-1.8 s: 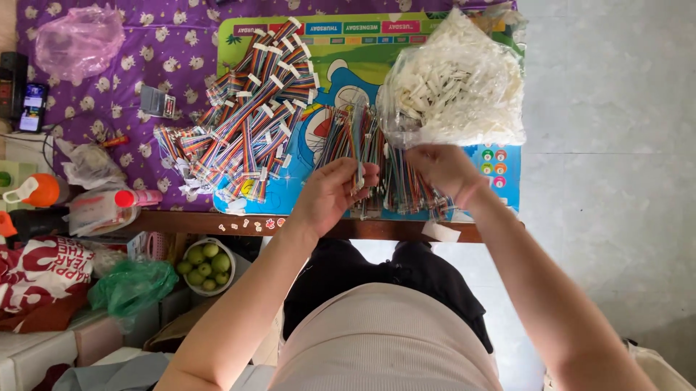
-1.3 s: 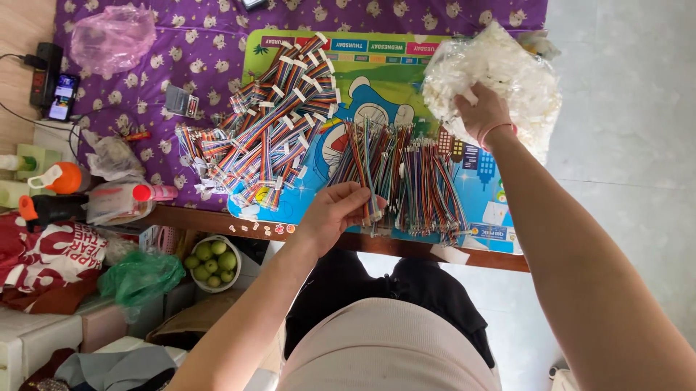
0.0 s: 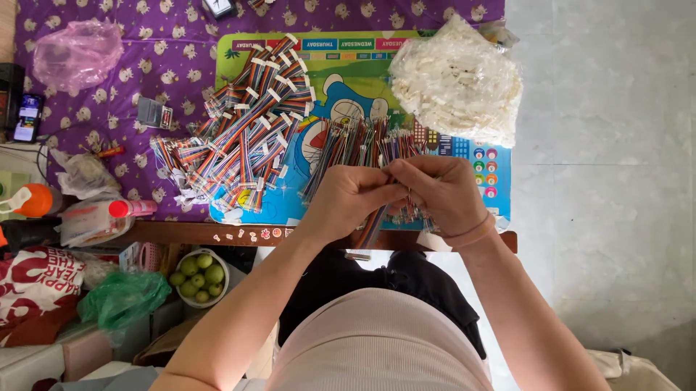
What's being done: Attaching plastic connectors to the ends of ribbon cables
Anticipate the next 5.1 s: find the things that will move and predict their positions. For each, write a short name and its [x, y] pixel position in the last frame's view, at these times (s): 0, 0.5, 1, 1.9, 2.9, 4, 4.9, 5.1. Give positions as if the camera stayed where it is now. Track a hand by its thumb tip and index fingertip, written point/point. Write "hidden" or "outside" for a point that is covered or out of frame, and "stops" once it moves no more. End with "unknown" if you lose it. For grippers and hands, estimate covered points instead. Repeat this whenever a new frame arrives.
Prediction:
multicolored ribbon cable: [374, 217] [357, 219] [352, 223] [345, 221] [332, 222] [325, 233] stops
white plastic connector: hidden hidden hidden hidden [387, 180] [394, 217] [392, 223] [392, 225]
left hand: [406, 191]/[400, 203] [376, 191]/[378, 195] [380, 198]/[380, 202] [382, 186]/[382, 194] [365, 192]/[366, 195] [378, 233]/[380, 234] stops
right hand: [395, 162]/[389, 167] [396, 158]/[392, 188] [390, 157]/[381, 184] [398, 153]/[390, 192] [396, 180]/[374, 166] [407, 218]/[397, 210] [400, 224]/[391, 216] [397, 227]/[392, 220]

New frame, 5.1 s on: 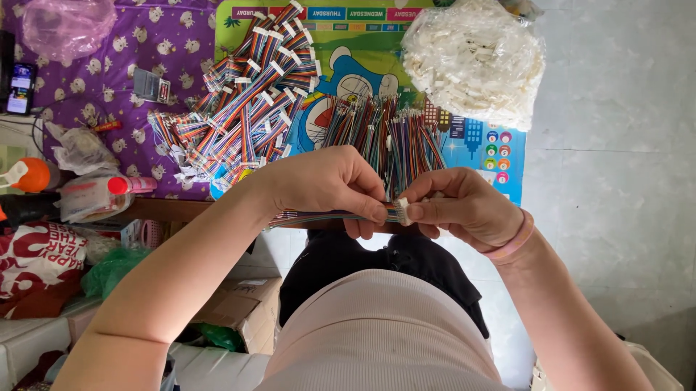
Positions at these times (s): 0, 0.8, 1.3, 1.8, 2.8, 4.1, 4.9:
multicolored ribbon cable: [332, 214] [334, 221] [352, 210] [347, 200] [357, 185] [344, 193] [277, 114]
white plastic connector: [402, 211] [399, 216] [391, 199] [390, 192] [402, 179] [403, 195] [278, 76]
left hand: [386, 219]/[391, 223] [383, 222]/[385, 229] [374, 205]/[372, 225] [375, 194]/[369, 213] [389, 189]/[389, 179] [384, 200]/[373, 207] [294, 107]/[286, 87]
right hand: [407, 214]/[403, 205] [399, 220]/[398, 211] [396, 201]/[392, 197] [393, 197]/[391, 192] [406, 184]/[403, 183] [405, 193]/[402, 190] [450, 191]/[458, 188]

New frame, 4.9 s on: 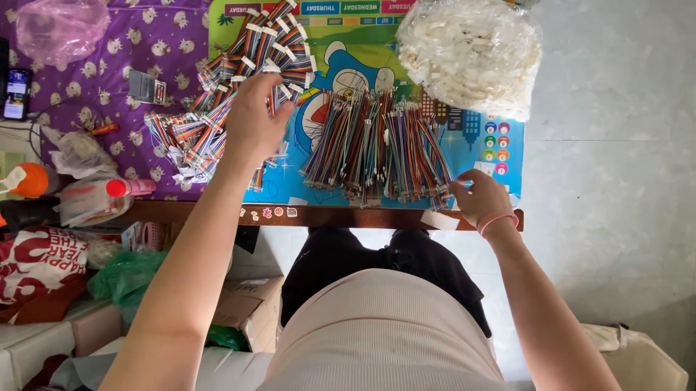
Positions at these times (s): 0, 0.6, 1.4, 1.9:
multicolored ribbon cable: hidden [433, 158] [410, 112] [377, 151]
left hand: [289, 102]/[280, 82] [395, 189]/[395, 186] [428, 159]/[432, 156] [364, 102]/[377, 96]
right hand: [448, 182]/[457, 179] [435, 174]/[443, 174] [421, 182]/[414, 187] [400, 209]/[408, 231]

